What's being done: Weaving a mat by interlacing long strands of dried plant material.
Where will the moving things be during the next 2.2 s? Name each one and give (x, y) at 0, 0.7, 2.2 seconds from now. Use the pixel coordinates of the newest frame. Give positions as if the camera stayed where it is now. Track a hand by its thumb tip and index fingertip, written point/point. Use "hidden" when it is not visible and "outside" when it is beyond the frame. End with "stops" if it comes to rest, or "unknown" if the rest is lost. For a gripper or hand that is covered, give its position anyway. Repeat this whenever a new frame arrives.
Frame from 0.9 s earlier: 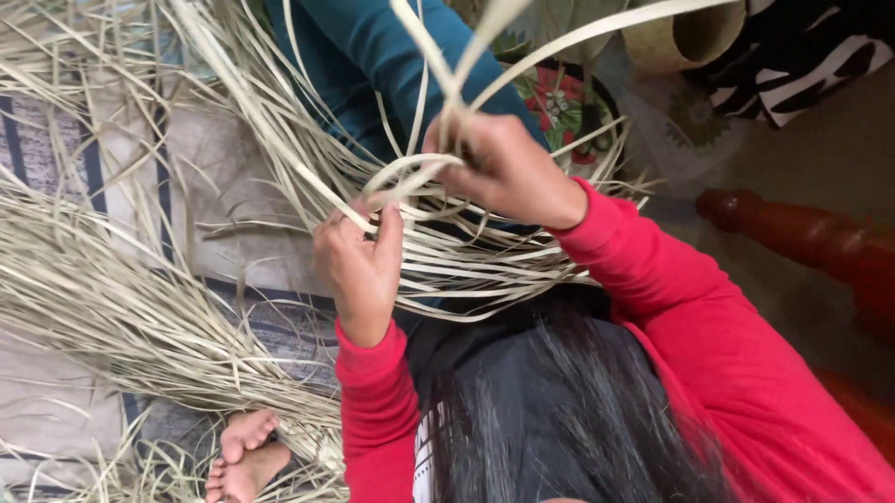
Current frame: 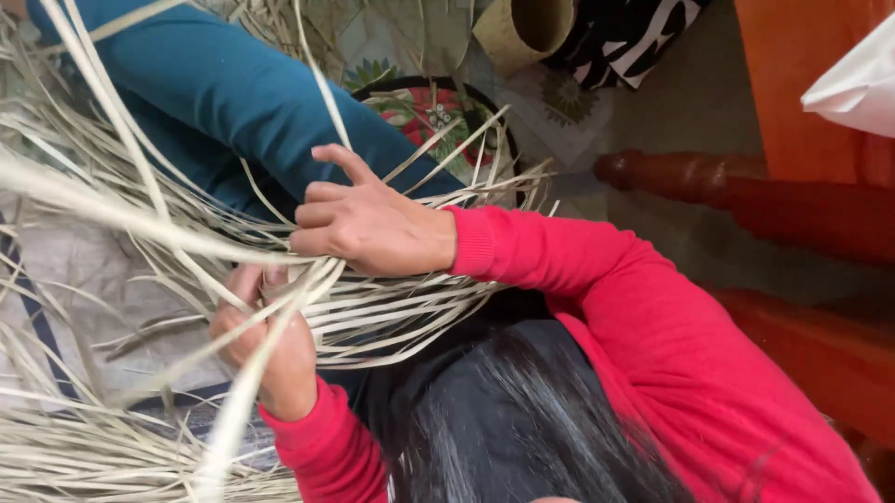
partly woven mat of dried strands: (336, 286) (348, 262) (302, 338)
left hand: (283, 261)/(289, 264) (302, 255)/(300, 264) (158, 380)/(179, 353)
right hand: (309, 235)/(312, 240) (354, 238)/(357, 202) unknown

